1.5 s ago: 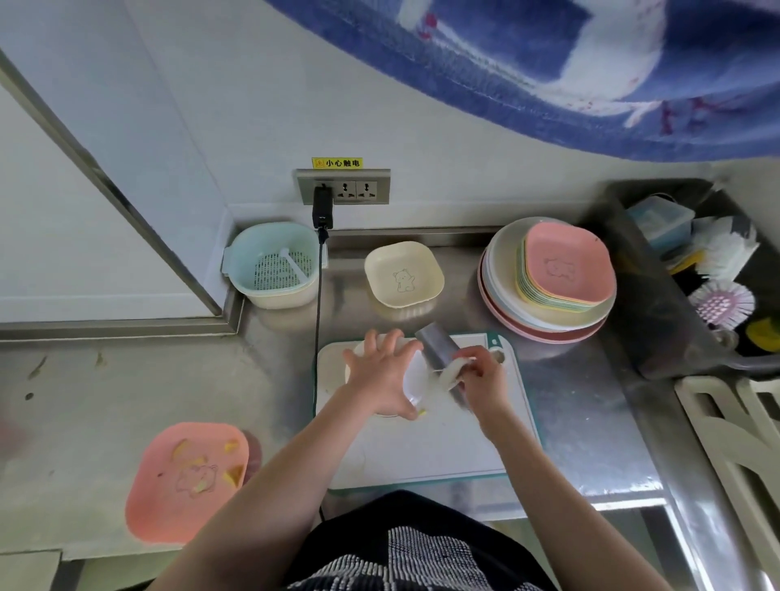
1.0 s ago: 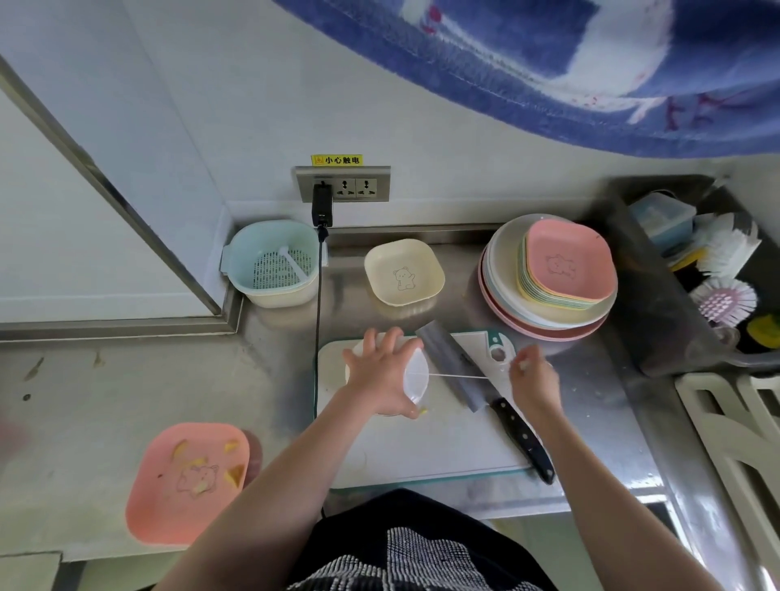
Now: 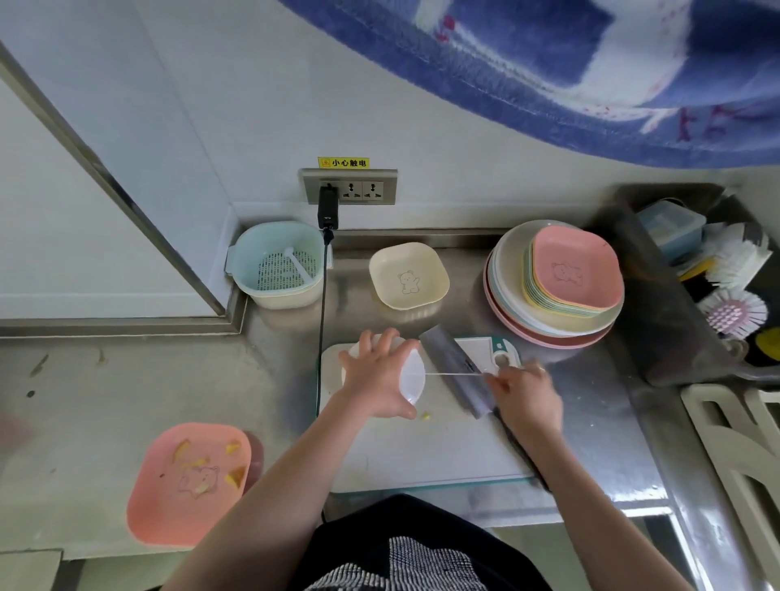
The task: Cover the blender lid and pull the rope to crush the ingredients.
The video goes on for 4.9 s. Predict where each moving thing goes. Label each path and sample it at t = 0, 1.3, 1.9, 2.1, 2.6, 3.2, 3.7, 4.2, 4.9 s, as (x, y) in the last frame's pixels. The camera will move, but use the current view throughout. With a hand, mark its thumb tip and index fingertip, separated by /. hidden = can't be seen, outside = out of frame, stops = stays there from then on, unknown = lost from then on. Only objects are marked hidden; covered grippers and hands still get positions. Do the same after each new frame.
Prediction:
right hand: (488, 376)/(502, 395) (425, 378)/(445, 403) (454, 375)/(472, 403) (524, 405)/(533, 431) (508, 385)/(516, 411) (524, 393)/(535, 423) (494, 382)/(503, 409) (457, 377)/(476, 403) (529, 394)/(543, 413)

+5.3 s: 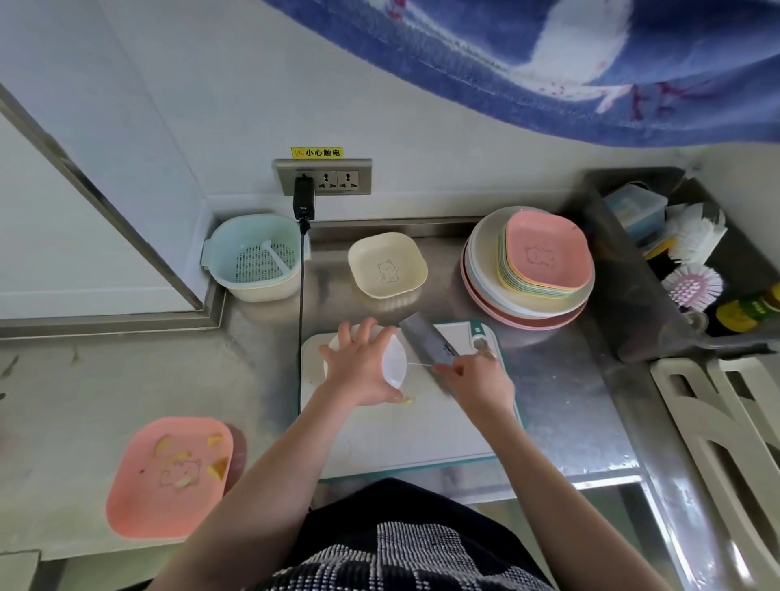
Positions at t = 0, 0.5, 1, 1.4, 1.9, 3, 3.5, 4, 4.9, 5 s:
clear plastic chopper bowl: (369, 370) (366, 371) (364, 369) (365, 369) (365, 369) (366, 373) (368, 373) (369, 372) (337, 364) (338, 362)
white pull-cord chopper lid: (368, 361) (365, 361) (363, 361) (364, 360) (364, 361) (366, 363) (368, 363) (366, 363) (351, 348) (351, 345)
left hand: (400, 398)/(395, 330) (395, 397)/(391, 332) (393, 399)/(392, 334) (392, 400)/(393, 335) (391, 399)/(393, 335) (393, 402)/(395, 335) (393, 403)/(396, 339) (404, 409)/(382, 309) (306, 323)/(356, 336) (312, 320)/(358, 335)
right hand: (438, 363)/(456, 388) (411, 360)/(433, 376) (416, 363)/(435, 385) (413, 370)/(434, 395) (408, 360)/(430, 375) (449, 366)/(464, 384) (479, 373)/(492, 399) (430, 341)/(428, 331) (319, 350)/(337, 300) (323, 348)/(342, 295)

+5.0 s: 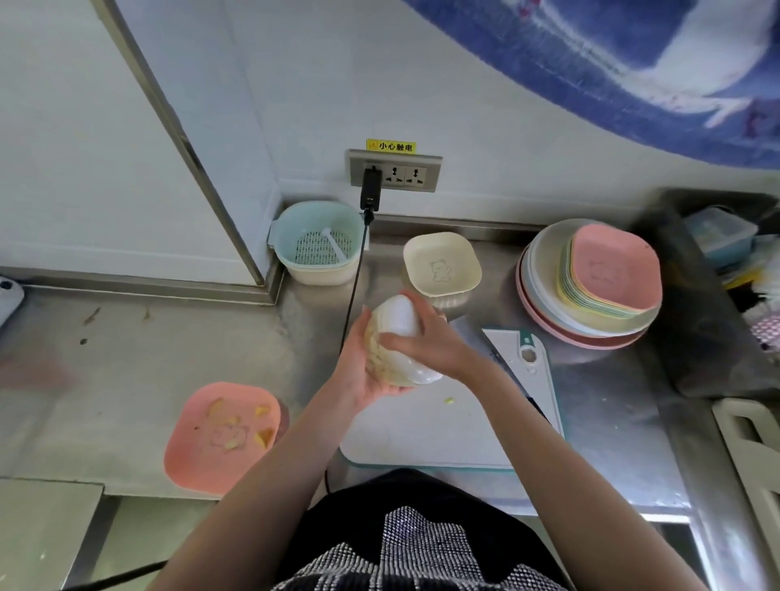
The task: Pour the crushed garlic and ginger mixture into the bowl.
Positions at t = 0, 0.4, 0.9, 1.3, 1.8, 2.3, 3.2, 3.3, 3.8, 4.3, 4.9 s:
clear plastic chopper bowl: (390, 352) (401, 335) (392, 340) (396, 342) (398, 339) (406, 347) (407, 353) (411, 358) (438, 363) (425, 358) (370, 334)
white pull-cord chopper lid: (406, 338) (462, 302) (500, 325) (493, 356) (488, 360) (485, 367) (579, 389) (585, 388) (577, 384) stops
chopper blade with white shaft: hidden (396, 337) (389, 340) (399, 338) (401, 340) (406, 342) (405, 354) (410, 361) (439, 365) (427, 359) (370, 337)
left hand: (370, 308)/(410, 328) (368, 305)/(415, 320) (355, 313)/(404, 319) (355, 313)/(404, 317) (351, 313)/(410, 327) (386, 329)/(415, 327) (390, 327)/(393, 345) (391, 328)/(392, 347) (410, 335)/(412, 337) (384, 340)/(390, 353) (328, 336)/(332, 340)
right hand: (380, 336)/(401, 287) (449, 289)/(459, 249) (537, 304)/(498, 293) (520, 338)/(504, 340) (529, 344)/(510, 347) (527, 347)/(506, 352) (627, 391)/(617, 407) (627, 396)/(618, 410) (601, 415)/(603, 404) (563, 361)/(556, 342) (453, 313)/(443, 277)

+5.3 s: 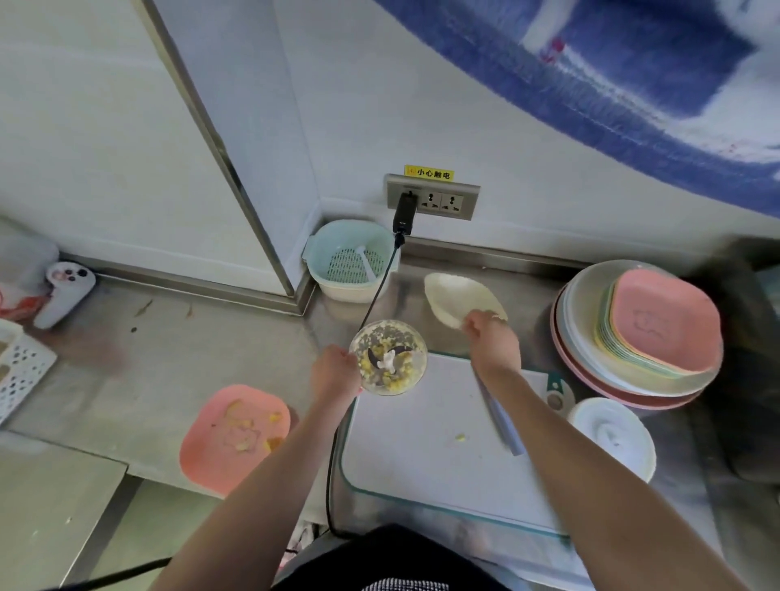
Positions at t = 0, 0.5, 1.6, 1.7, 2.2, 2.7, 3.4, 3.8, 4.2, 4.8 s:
clear plastic chopper bowl: (389, 357) (393, 359) (387, 351) (388, 353) (404, 358) (416, 353) (373, 351) (267, 325) (270, 316) (290, 300)
cream square dish: (464, 302) (486, 301) (433, 385) stops
chopper blade with white shaft: (388, 359) (387, 364) (370, 365) (370, 370) (384, 369) (483, 339) (547, 411) stops
small white plastic spoon: (366, 262) (366, 262) (366, 262) (366, 262) (366, 262) (366, 262) (366, 262) (359, 264) (352, 265) (321, 241)
left hand: (350, 354)/(352, 360) (359, 369)/(360, 364) (357, 358)/(352, 353) (358, 357)/(351, 352) (382, 358)/(373, 354) (389, 348)/(381, 351) (341, 340)/(336, 347) (229, 322)/(229, 339) (233, 319)/(232, 335) (257, 308)/(254, 304)
right hand: (471, 322)/(468, 322) (506, 316)/(501, 319) (469, 384)/(468, 369) (447, 363)/(441, 350) (414, 356)/(414, 350) (499, 341)/(503, 337) (468, 326)/(456, 325) (349, 259)/(346, 251) (361, 273)/(365, 273) (342, 255)/(335, 247)

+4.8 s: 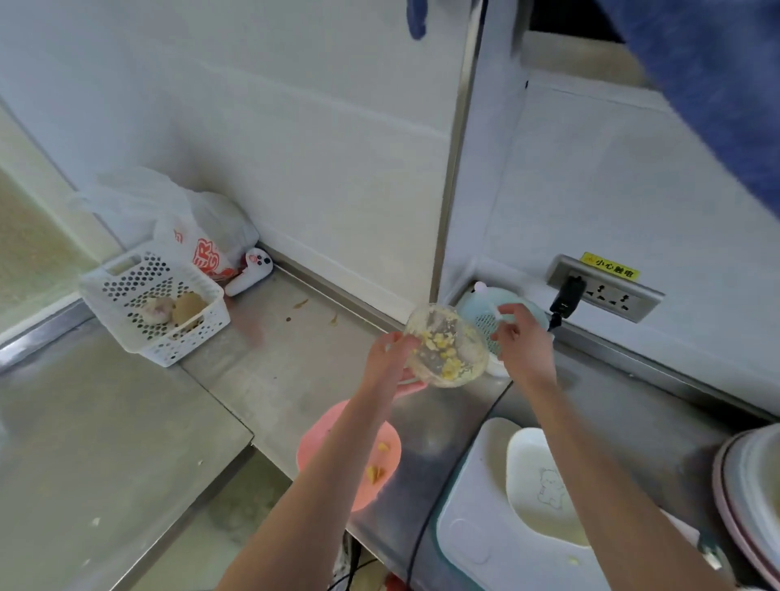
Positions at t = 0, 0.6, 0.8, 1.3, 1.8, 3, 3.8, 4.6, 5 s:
clear plastic chopper bowl: (447, 346) (596, 423) (598, 437) (593, 436) (580, 423) (584, 439) (587, 434) (594, 429) (586, 429)
small white plastic spoon: (486, 300) (609, 439) (623, 442) (593, 436) hidden (589, 449) (610, 456) (587, 425) (576, 409)
left hand: (418, 343)/(413, 338) (584, 414)/(574, 403) (587, 425)/(577, 414) (583, 411)/(581, 425) (549, 384)/(576, 423) (570, 398)/(559, 401) (568, 424)/(561, 411) (574, 408)/(585, 432) (568, 398)/(572, 408)
right hand: (505, 319)/(498, 309) (643, 506)/(632, 481) (675, 515)/(660, 478) (630, 449)/(615, 443) (638, 458)/(639, 449) (671, 475)/(643, 451) (647, 528)/(632, 485) (620, 452)/(599, 410) (626, 491)/(598, 454)

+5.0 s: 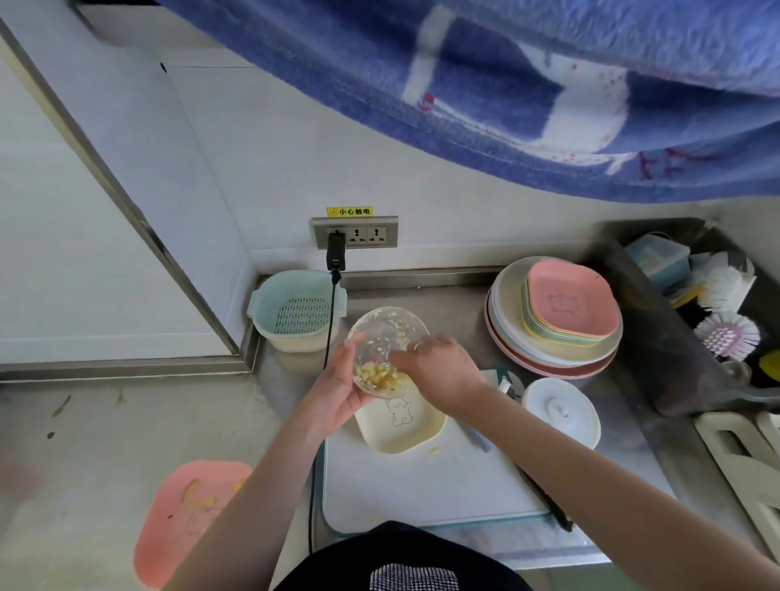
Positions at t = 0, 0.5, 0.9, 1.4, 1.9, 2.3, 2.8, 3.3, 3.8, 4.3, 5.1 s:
clear plastic chopper bowl: (389, 351) (383, 349) (392, 354) (386, 349) (396, 360) (397, 366) (404, 363) (401, 363) (394, 357) (382, 357) (382, 360)
small white plastic spoon: (369, 341) (391, 346) (408, 350) (406, 367) (404, 383) (399, 378) (402, 385) (404, 393) (407, 400) (399, 376) (386, 332)
left hand: (362, 336)/(376, 341) (353, 336)/(371, 341) (366, 342)/(370, 343) (373, 350)/(368, 342) (385, 369)/(373, 354) (388, 376)/(373, 352) (392, 373)/(377, 350) (395, 376)/(376, 351) (389, 368)/(369, 347) (339, 349)/(371, 352) (347, 349)/(381, 351)
right hand: (430, 378)/(401, 365) (399, 355)/(393, 360) (448, 352)/(423, 334) (434, 376)/(412, 365) (426, 396)/(411, 385) (425, 388)/(411, 375) (419, 388)/(405, 378) (427, 391)/(412, 382) (421, 408)/(408, 402) (407, 351)/(394, 343) (417, 364)/(406, 343)

